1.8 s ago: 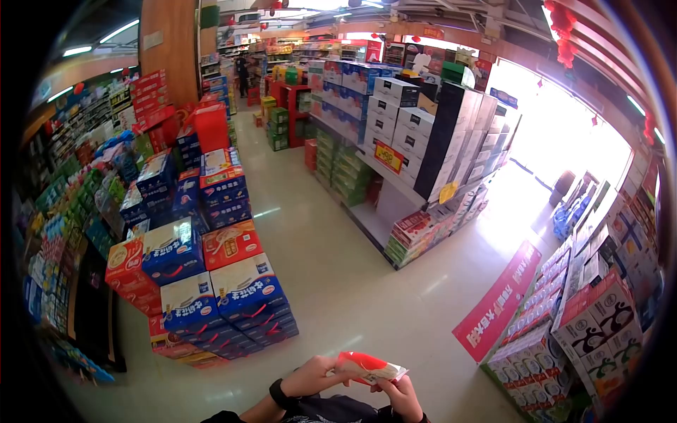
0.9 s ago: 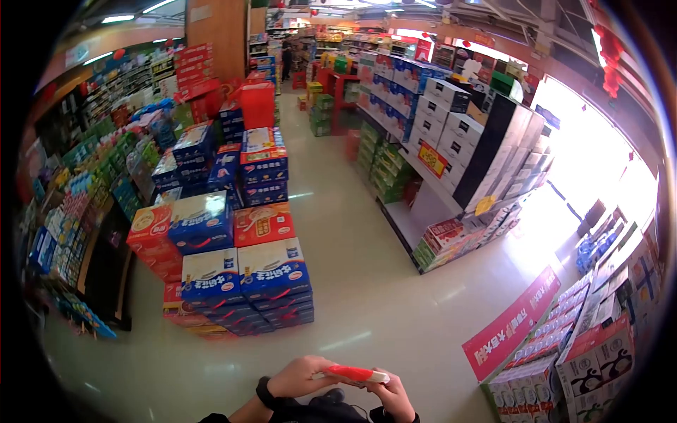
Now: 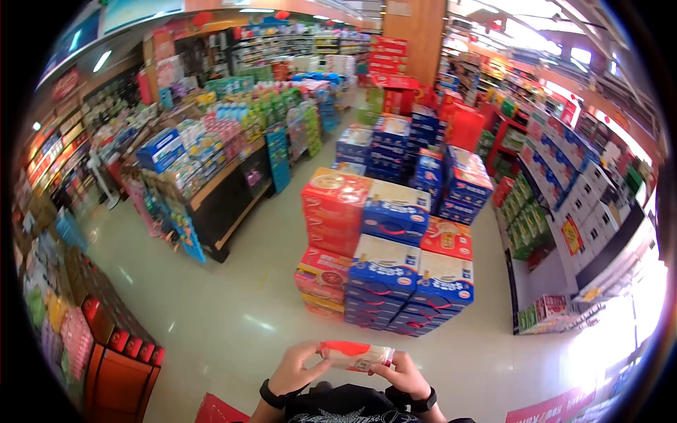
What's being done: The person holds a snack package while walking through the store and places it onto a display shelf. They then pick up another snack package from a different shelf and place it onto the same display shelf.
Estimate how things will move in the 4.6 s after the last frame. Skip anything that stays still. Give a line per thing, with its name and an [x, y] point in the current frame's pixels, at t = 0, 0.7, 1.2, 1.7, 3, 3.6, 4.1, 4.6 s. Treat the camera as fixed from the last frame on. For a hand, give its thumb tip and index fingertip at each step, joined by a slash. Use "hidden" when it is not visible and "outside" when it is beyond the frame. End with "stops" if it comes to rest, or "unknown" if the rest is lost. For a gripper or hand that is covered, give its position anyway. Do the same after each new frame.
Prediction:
red and white snack package: [357, 355] [291, 332] [343, 311] [363, 311] [345, 326] [349, 325] [351, 325] [354, 326]
left hand: [331, 360]/[327, 355] [273, 344]/[265, 331] [322, 325]/[313, 307] [341, 327]/[333, 307] [342, 345]/[317, 310] [349, 346]/[317, 311] stops
right hand: [371, 365]/[366, 361] [312, 344]/[310, 335] [365, 323]/[359, 319] [383, 324]/[383, 326] [373, 333]/[361, 316] [379, 328]/[366, 312] [386, 325]/[373, 313] [389, 326]/[376, 314]

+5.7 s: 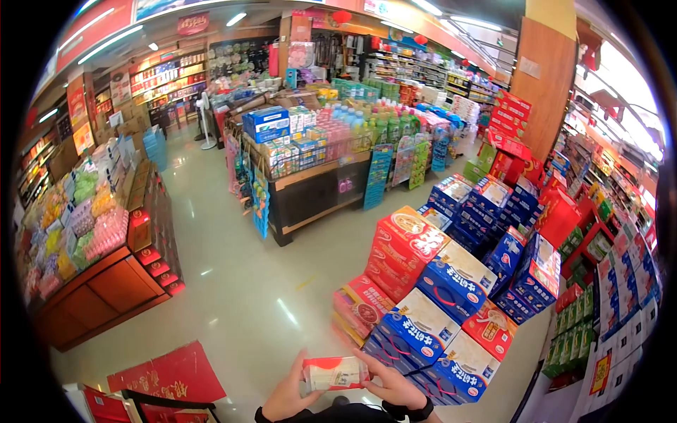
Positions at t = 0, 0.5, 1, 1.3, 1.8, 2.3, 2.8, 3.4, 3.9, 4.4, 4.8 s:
red and white snack package: [334, 373] [330, 371] [352, 374] [355, 373] [357, 378] [348, 378] [346, 377] [347, 380] [346, 383] [281, 363] [177, 350]
left hand: [324, 387]/[305, 351] [323, 387]/[308, 350] [345, 388]/[329, 348] [348, 389]/[330, 353] [347, 392]/[332, 357] [320, 384]/[312, 359] [321, 386]/[318, 389] [323, 390]/[321, 384] [321, 390]/[320, 385] [258, 371]/[258, 367] [161, 360]/[161, 359]
right hand: [363, 382]/[358, 349] [359, 379]/[352, 347] [384, 382]/[376, 351] [387, 383]/[385, 351] [380, 391]/[377, 384] [379, 384]/[375, 382] [377, 385]/[375, 381] [373, 390]/[369, 383] [370, 391]/[362, 383] [304, 370]/[298, 363] [195, 351]/[190, 346]

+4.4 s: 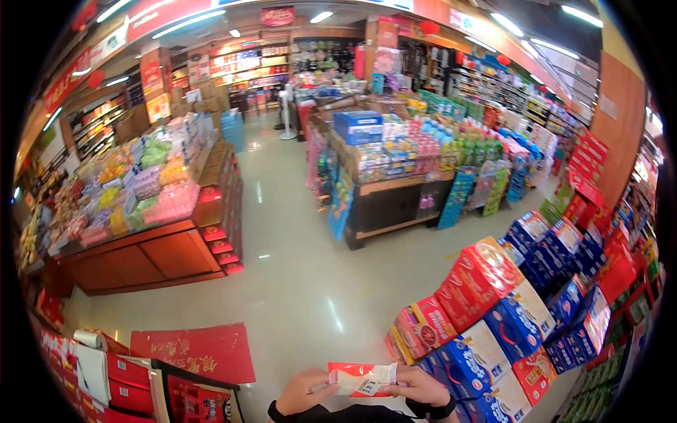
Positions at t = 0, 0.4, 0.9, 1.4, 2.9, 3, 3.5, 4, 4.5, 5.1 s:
red and white snack package: [362, 380] [244, 348] [183, 326] [168, 262] [102, 252] [97, 249] [90, 263] [71, 272] [69, 265] [69, 244]
left hand: [336, 385]/[336, 380] [225, 355]/[224, 354] [174, 338]/[176, 338] [161, 274]/[161, 276] [102, 260]/[101, 265] [98, 255]/[96, 259] [93, 262]/[93, 269] [73, 276]/[72, 279] [69, 271]/[67, 274] [66, 249]/[64, 250]
right hand: [384, 389]/[378, 381] [269, 354]/[263, 346] [199, 321]/[198, 321] [182, 257]/[181, 258] [110, 245]/[109, 248] [105, 243]/[104, 246] [96, 255]/[97, 257] [76, 265]/[74, 266] [72, 259]/[71, 259] [73, 240]/[74, 239]

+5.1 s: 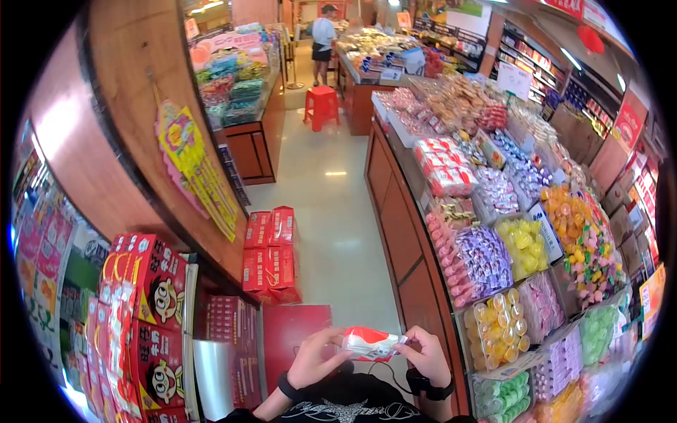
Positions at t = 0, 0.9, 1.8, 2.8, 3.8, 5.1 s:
red and white snack package: [372, 345] [367, 190] [425, 134] [432, 137] [437, 145] hidden
left hand: [347, 350]/[343, 331] [350, 186]/[350, 178] [412, 132]/[414, 126] [424, 131]/[429, 131] [424, 148]/[429, 155] [401, 328]/[400, 346]
right hand: [395, 345]/[400, 343] [380, 199]/[382, 200] [434, 142]/[437, 144] [429, 143]/[438, 150] [428, 159]/[434, 162] [299, 322]/[307, 330]

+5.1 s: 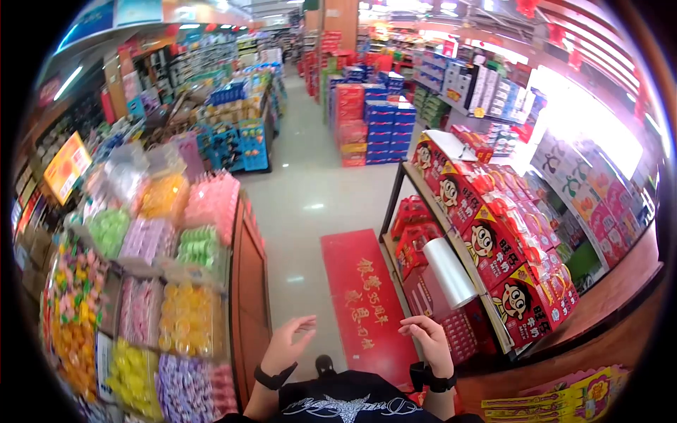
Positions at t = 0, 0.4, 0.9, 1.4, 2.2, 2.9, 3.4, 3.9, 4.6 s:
red and white snack package: hidden hidden hidden [460, 168] [460, 168] [460, 168] [449, 179] [444, 205] [391, 227]
left hand: [314, 331]/[315, 316] [313, 287]/[317, 277] [361, 231]/[363, 223] [413, 199]/[415, 196] [444, 160]/[449, 155] [446, 161]/[452, 156] [441, 167]/[444, 163] [434, 191]/[433, 182] [375, 224]/[373, 217]
right hand: [412, 323]/[403, 321] [394, 289]/[389, 284] [422, 238]/[418, 235] [458, 221]/[454, 220] [459, 183]/[465, 180] [453, 174]/[461, 173] [457, 183]/[461, 184] [457, 211]/[455, 211] [408, 222]/[400, 221]

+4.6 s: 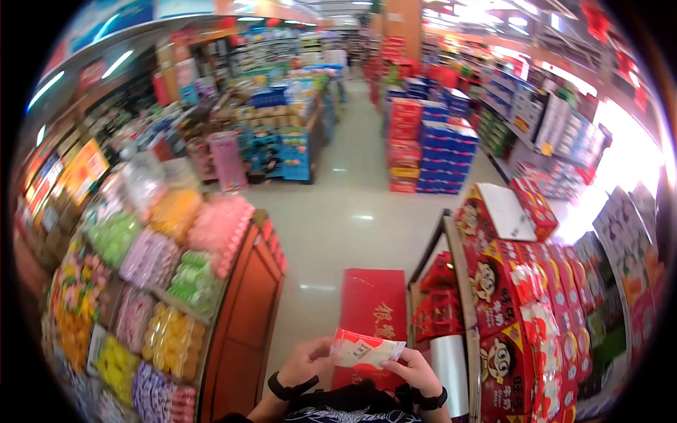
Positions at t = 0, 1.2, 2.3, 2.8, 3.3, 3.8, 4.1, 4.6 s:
red and white snack package: [367, 350] outside hidden hidden hidden hidden hidden hidden
right hand: [382, 362]/[376, 353] outside unknown

